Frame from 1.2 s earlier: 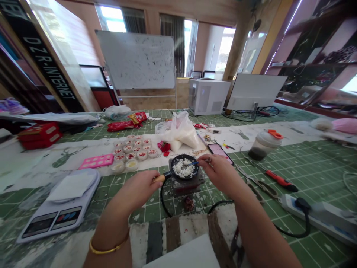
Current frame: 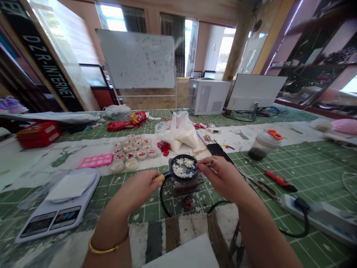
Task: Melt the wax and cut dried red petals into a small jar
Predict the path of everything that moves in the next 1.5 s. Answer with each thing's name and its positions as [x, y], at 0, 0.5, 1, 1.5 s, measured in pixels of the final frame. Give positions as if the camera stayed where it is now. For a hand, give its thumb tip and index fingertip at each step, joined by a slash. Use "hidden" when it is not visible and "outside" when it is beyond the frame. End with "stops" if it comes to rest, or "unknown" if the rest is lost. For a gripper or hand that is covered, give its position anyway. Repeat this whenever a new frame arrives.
small blue stirring spoon: [192, 170] [191, 167] [192, 164] [190, 159]
right hand: [200, 166]/[196, 170] [197, 164]/[193, 166] [200, 163]/[196, 165] [197, 161]/[192, 160]

